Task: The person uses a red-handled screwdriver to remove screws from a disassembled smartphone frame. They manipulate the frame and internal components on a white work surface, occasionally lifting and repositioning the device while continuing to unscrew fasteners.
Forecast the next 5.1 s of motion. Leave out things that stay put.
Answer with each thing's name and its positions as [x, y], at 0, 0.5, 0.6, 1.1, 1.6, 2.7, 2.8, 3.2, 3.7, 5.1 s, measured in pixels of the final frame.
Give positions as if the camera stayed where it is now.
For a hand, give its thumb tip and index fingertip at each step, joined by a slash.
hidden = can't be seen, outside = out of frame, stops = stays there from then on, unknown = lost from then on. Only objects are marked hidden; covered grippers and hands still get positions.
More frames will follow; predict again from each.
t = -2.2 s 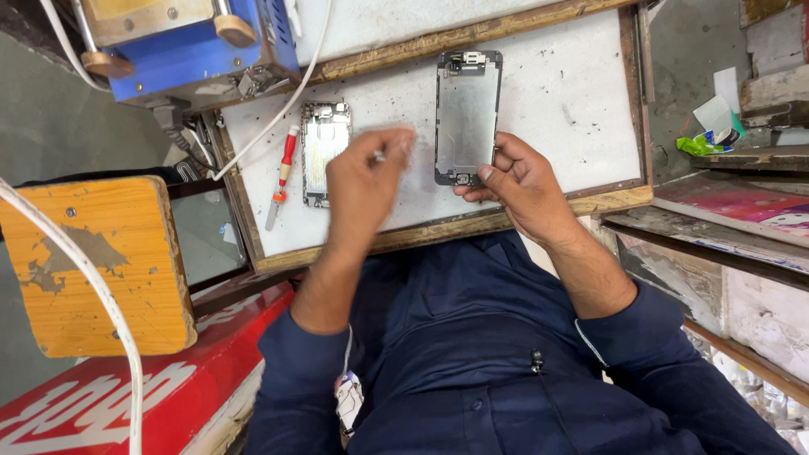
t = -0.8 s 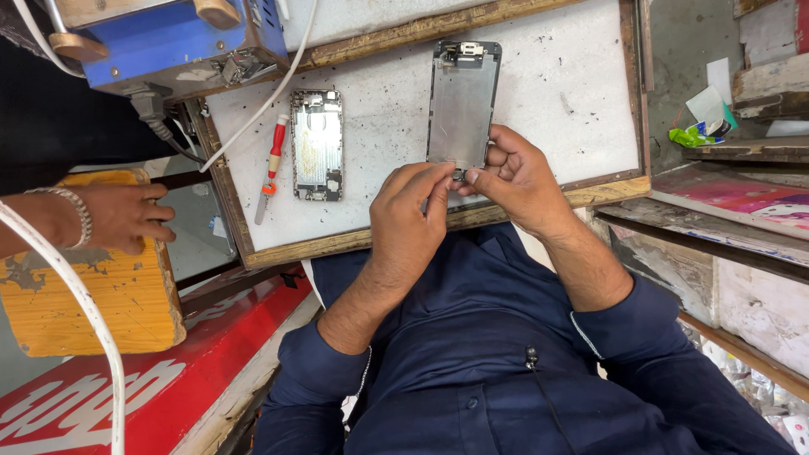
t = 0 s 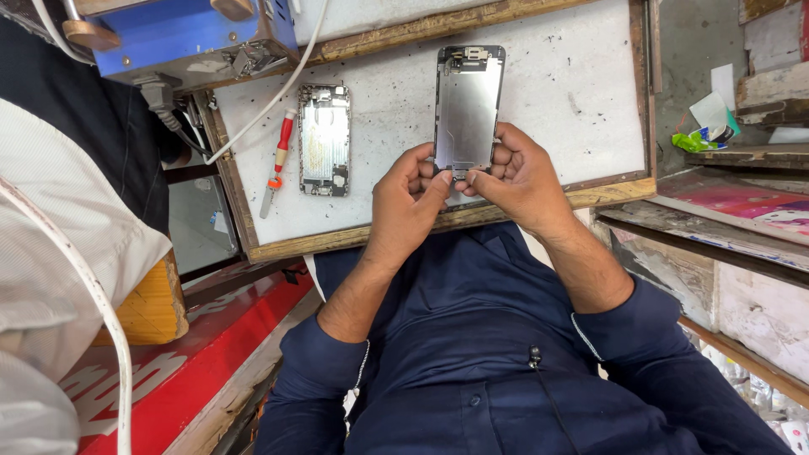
smartphone screen assembly with metal backplate: [468, 114] [477, 118] [463, 135] [437, 168] [436, 177] stops
red-handled screwdriver: [283, 144] [283, 144] [283, 144] [283, 144] [283, 144] [283, 144] [283, 144] [283, 144] [282, 145] [282, 170]
left hand: [447, 175]/[440, 146] [409, 174]/[405, 145] [398, 174]/[387, 142] [402, 192]/[382, 148] [407, 212]/[379, 165] [465, 219]/[477, 186] [467, 219]/[476, 187] [473, 216]/[481, 189] [285, 170]/[273, 147] [305, 169]/[286, 162]
right hand: [471, 173]/[470, 134] [504, 167]/[493, 117] [502, 174]/[484, 123] [487, 164]/[450, 144] [483, 167]/[447, 147] [507, 194]/[490, 173] [503, 205]/[487, 178] [507, 199]/[491, 178] [503, 187]/[489, 176] [511, 183]/[502, 173]

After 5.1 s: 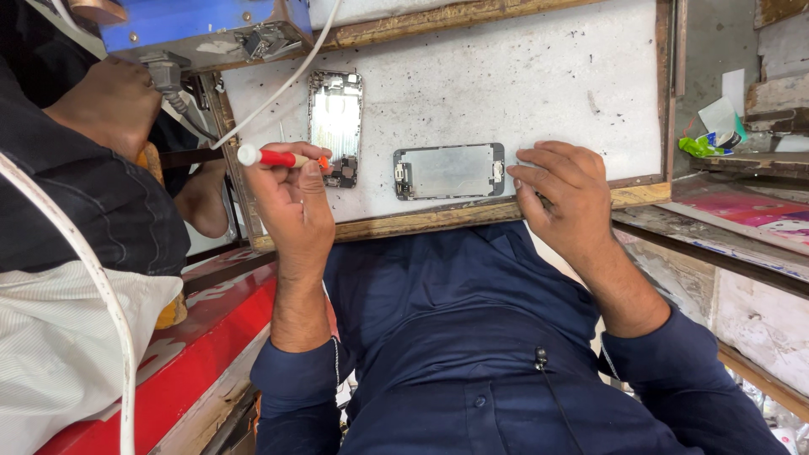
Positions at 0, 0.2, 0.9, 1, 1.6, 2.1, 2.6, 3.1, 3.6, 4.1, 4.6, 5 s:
smartphone screen assembly with metal backplate: [449, 172] [449, 172] [438, 170] [437, 170] [449, 175] [446, 175] [446, 174] [447, 173] [447, 173] [448, 172] [473, 177] [486, 182]
red-handled screwdriver: [291, 159] [289, 164] [360, 166] [361, 166] [351, 166] [348, 167] [344, 165] [357, 147] [366, 123] [378, 108] [441, 129] [461, 134]
left hand: [313, 159]/[294, 151] [317, 162]/[296, 152] [377, 170]/[328, 134] [376, 172]/[314, 136] [377, 173]/[309, 141] [369, 172]/[302, 140] [367, 170]/[299, 139] [380, 154]/[311, 121] [384, 126]/[324, 90] [394, 115]/[344, 73] [468, 139]/[409, 82] [488, 148]/[439, 90]
right hand: [521, 182]/[513, 172] [519, 181]/[513, 169] [454, 210]/[434, 187] [454, 211]/[434, 186] [540, 192]/[512, 179] [515, 193]/[496, 183] [528, 192]/[498, 182] [515, 192]/[498, 180] [500, 194]/[498, 181] stops

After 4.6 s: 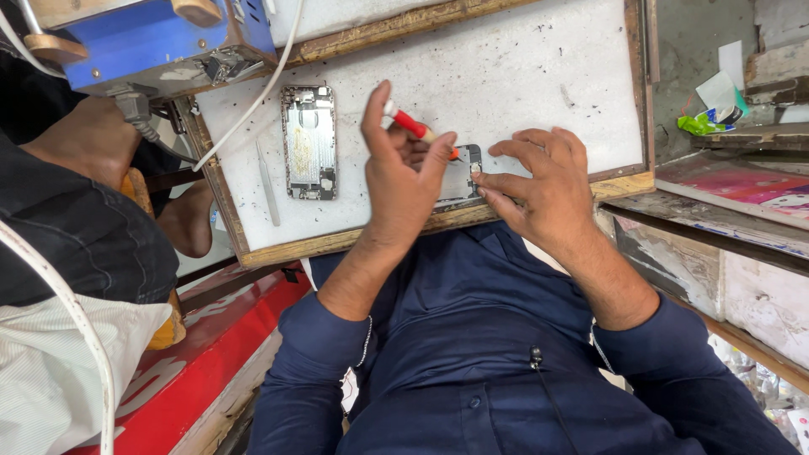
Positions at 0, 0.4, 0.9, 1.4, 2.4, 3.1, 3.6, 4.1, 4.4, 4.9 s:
smartphone screen assembly with metal backplate: [453, 178] [465, 183] [467, 182] [467, 183] [392, 178] stops
red-handled screwdriver: [420, 131] [439, 135] [443, 138] [441, 135] [446, 158] [458, 169] [463, 173] [462, 174] [465, 173] [455, 156]
left hand: [448, 139]/[384, 87] [470, 147]/[413, 92] [474, 151]/[421, 103] [470, 149]/[416, 100] [467, 169]/[419, 120] [481, 179]/[431, 135] [483, 181]/[439, 140] [487, 183]/[439, 145] [489, 180]/[442, 146] [478, 163]/[442, 132]
right hand: [483, 193]/[481, 181] [482, 195]/[481, 183] [479, 196]/[481, 182] [479, 195]/[481, 183] [489, 195]/[494, 174] [491, 188]/[500, 181] [493, 190]/[503, 182] [493, 187]/[505, 183] [491, 187]/[505, 176] [481, 194]/[479, 181]

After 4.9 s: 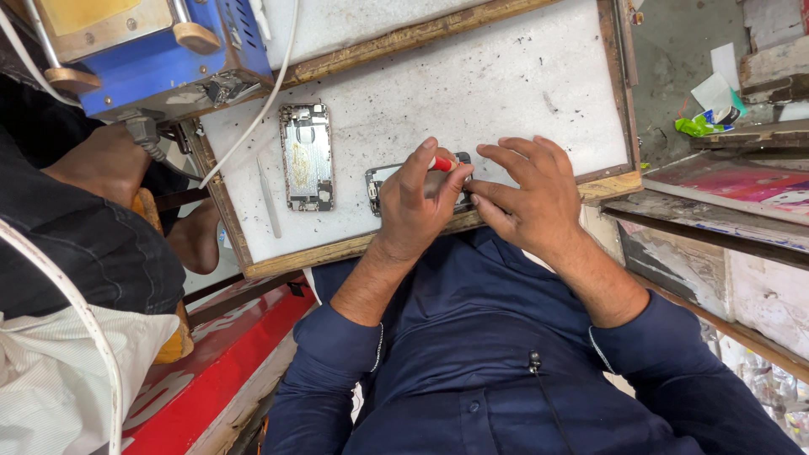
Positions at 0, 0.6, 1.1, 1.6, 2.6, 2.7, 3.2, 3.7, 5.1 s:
left hand: [471, 170]/[432, 141] [474, 169]/[437, 138] [468, 164]/[428, 131] [468, 166]/[432, 134] [468, 170]/[484, 143] [472, 170]/[486, 143] [473, 165]/[491, 136] [478, 168]/[497, 134] [474, 171]/[501, 147]

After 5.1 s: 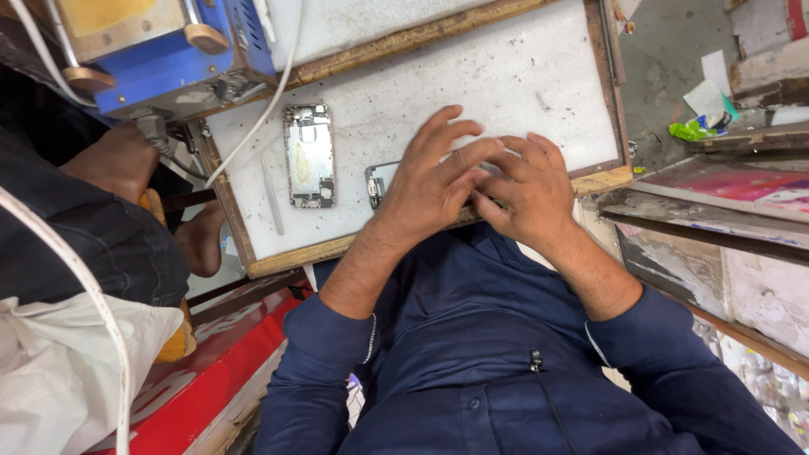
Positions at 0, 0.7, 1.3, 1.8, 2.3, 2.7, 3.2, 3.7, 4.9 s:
smartphone screen assembly with metal backplate: [383, 182] [383, 180] [419, 183] [419, 183] [419, 183] [419, 183] [419, 183] [419, 183] [417, 190]
red-handled screwdriver: hidden hidden [350, 198] [357, 210] [327, 168] [343, 127] [341, 122] [352, 125] [334, 165]
left hand: [470, 170]/[495, 145] [472, 170]/[502, 144] [360, 204]/[308, 167] [371, 214]/[317, 181] [345, 167]/[318, 154] [361, 131]/[303, 92] [357, 120]/[301, 90] [368, 124]/[319, 96] [354, 161]/[292, 146]
right hand: [478, 193]/[480, 181] [479, 196]/[478, 183] [498, 180]/[483, 172] [502, 185]/[489, 184] [511, 187]/[497, 192] [513, 190]/[501, 197] [512, 189]/[499, 198] [510, 190]/[498, 197] [466, 211]/[458, 160]

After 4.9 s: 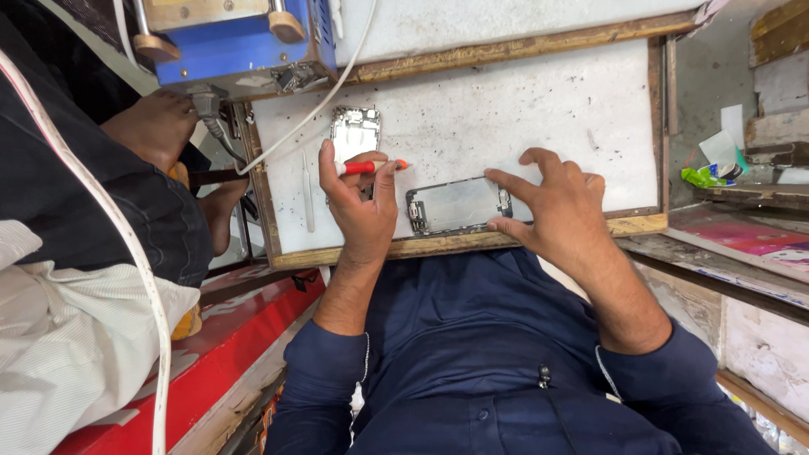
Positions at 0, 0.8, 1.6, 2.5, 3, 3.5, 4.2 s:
smartphone screen assembly with metal backplate: [459, 205] [464, 205] [464, 203] [505, 196] [523, 181] stops
red-handled screwdriver: [370, 167] [378, 180] [395, 181] [455, 172] [458, 173] [474, 184] [477, 186]
left hand: [390, 165]/[333, 142] [395, 180]/[346, 156] [412, 183]/[372, 157] [468, 177]/[425, 131] [473, 176]/[430, 133] [490, 190]/[454, 147] [494, 192]/[459, 150]
right hand: [492, 229]/[492, 178] [497, 234]/[499, 180] [496, 231]/[502, 176] [516, 196]/[512, 183] [503, 205]/[510, 193] [506, 203]/[513, 197] [509, 203]/[516, 198]

